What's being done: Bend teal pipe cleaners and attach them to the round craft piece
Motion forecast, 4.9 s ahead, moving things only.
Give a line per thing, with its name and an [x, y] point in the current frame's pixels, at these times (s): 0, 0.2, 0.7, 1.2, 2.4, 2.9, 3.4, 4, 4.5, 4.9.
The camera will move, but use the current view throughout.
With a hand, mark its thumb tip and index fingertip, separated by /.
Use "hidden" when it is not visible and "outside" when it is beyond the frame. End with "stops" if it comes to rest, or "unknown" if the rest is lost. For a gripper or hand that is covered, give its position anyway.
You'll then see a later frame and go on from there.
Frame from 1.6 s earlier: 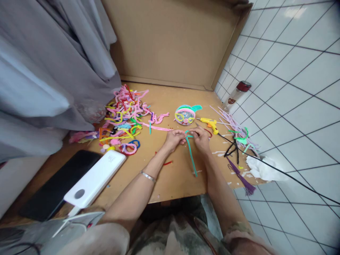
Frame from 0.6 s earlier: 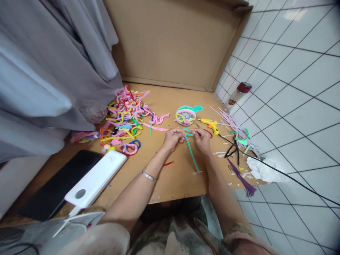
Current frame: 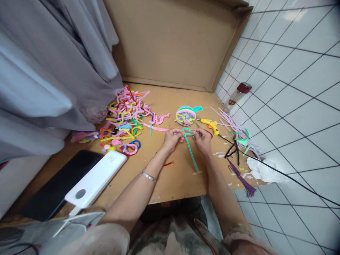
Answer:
teal pipe cleaner: [186, 135] [186, 135] [188, 134] [187, 133] [194, 138] [194, 135] [195, 135] [194, 133] stops
left hand: [187, 133]/[183, 133] [187, 133]/[183, 133] [188, 131]/[186, 133] [185, 133]/[184, 135] [193, 143]/[189, 146] [194, 139]/[190, 140] [193, 139]/[190, 140] [192, 136]/[188, 137] [192, 133]/[188, 135] [191, 132]/[188, 134]
right hand: [192, 131]/[192, 132] [193, 130]/[192, 131] [189, 130]/[189, 135] [191, 129]/[189, 129] [192, 132]/[196, 123] [194, 130]/[191, 128] [193, 132]/[191, 130] [191, 132]/[189, 132] [190, 131]/[189, 129] [190, 131]/[190, 129]

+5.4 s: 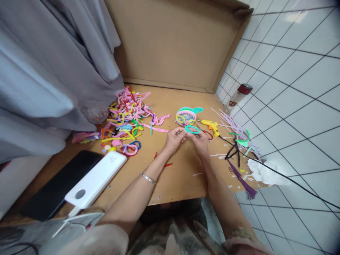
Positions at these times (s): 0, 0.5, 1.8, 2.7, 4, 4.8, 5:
teal pipe cleaner: [192, 130] [192, 129] [190, 133] [191, 131] [192, 133] [195, 137] [194, 136]
left hand: [189, 132]/[186, 134] [189, 131]/[186, 132] [186, 131]/[190, 131] [189, 132]/[187, 133] [192, 136]/[189, 135] [194, 140]/[189, 140] [194, 139]/[189, 139]
right hand: [186, 133]/[187, 131] [188, 132]/[188, 133] [188, 135]/[190, 138] [188, 132]/[189, 135] [191, 132]/[192, 132] [196, 130]/[197, 130] [194, 131]/[195, 130]

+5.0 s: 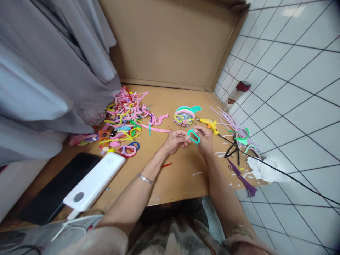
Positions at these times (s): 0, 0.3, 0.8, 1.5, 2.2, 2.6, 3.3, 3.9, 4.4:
teal pipe cleaner: [193, 135] [191, 132] [187, 128] [190, 128] [188, 130] [188, 131] [189, 130] [187, 127] [181, 129]
left hand: [192, 138]/[187, 138] [189, 134]/[186, 135] [187, 130]/[182, 133] [188, 130]/[185, 129] [184, 127]/[182, 131] [185, 128]/[181, 134] [186, 129]/[183, 133] [186, 129]/[183, 133] [179, 129]/[176, 135]
right hand: [193, 130]/[194, 129] [188, 133]/[189, 130] [186, 134]/[185, 131] [188, 130]/[188, 134] [184, 133]/[184, 137] [183, 133]/[185, 137] [184, 132]/[186, 137] [185, 130]/[186, 138] [187, 133]/[183, 135]

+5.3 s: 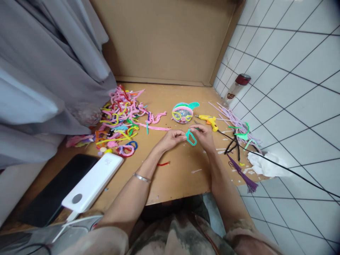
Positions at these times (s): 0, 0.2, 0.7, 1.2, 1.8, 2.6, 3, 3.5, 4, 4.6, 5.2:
teal pipe cleaner: [190, 136] [190, 135] [187, 128] [187, 126] [187, 127] [189, 129] [188, 130] [188, 129] [188, 128] [187, 135] [185, 133]
left hand: [189, 138]/[186, 140] [189, 137]/[186, 139] [185, 128]/[183, 132] [185, 127]/[183, 134] [183, 126]/[182, 127] [185, 126]/[182, 132] [185, 127]/[182, 134] [184, 127]/[184, 130] [185, 128]/[183, 130] [187, 131]/[185, 132] [183, 126]/[181, 131]
right hand: [190, 129]/[189, 129] [190, 128]/[188, 129] [182, 131]/[182, 133] [182, 131]/[183, 133] [181, 131]/[183, 132] [184, 132]/[188, 135] [183, 132]/[186, 134] [183, 133]/[186, 135] [183, 130]/[186, 133] [187, 128]/[187, 130] [184, 129]/[185, 130]

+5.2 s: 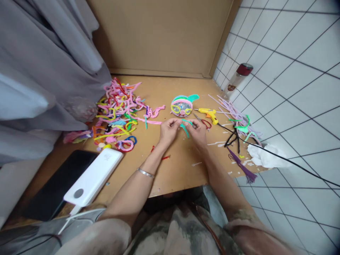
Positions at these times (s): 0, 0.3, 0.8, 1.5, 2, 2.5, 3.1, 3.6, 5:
teal pipe cleaner: [185, 127] [179, 123] [181, 119] [181, 120] [188, 124] [189, 126] [189, 127] [189, 127] [177, 125]
left hand: [183, 120]/[181, 125] [176, 115]/[174, 121] [181, 119]/[178, 123] [184, 120]/[179, 128] [189, 125]/[182, 131] [189, 127]/[184, 132] [191, 129]/[187, 132] [191, 128]/[185, 135] [179, 122]/[176, 124]
right hand: [184, 123]/[185, 124] [178, 128]/[182, 132] [181, 126]/[184, 132] [182, 127]/[179, 127] [188, 122]/[188, 123] [187, 123]/[189, 120] [188, 122]/[190, 123] [188, 123]/[190, 123] [175, 118]/[177, 122]

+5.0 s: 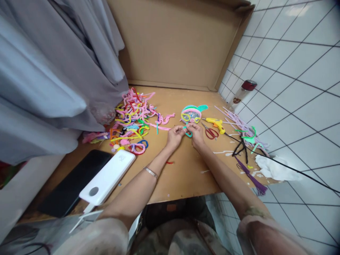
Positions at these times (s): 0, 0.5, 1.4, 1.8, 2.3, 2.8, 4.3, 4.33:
right hand: [186, 124]/[187, 129] [192, 123]/[190, 121] [186, 126]/[183, 125] [186, 128]/[183, 129] [186, 126]/[187, 131] stops

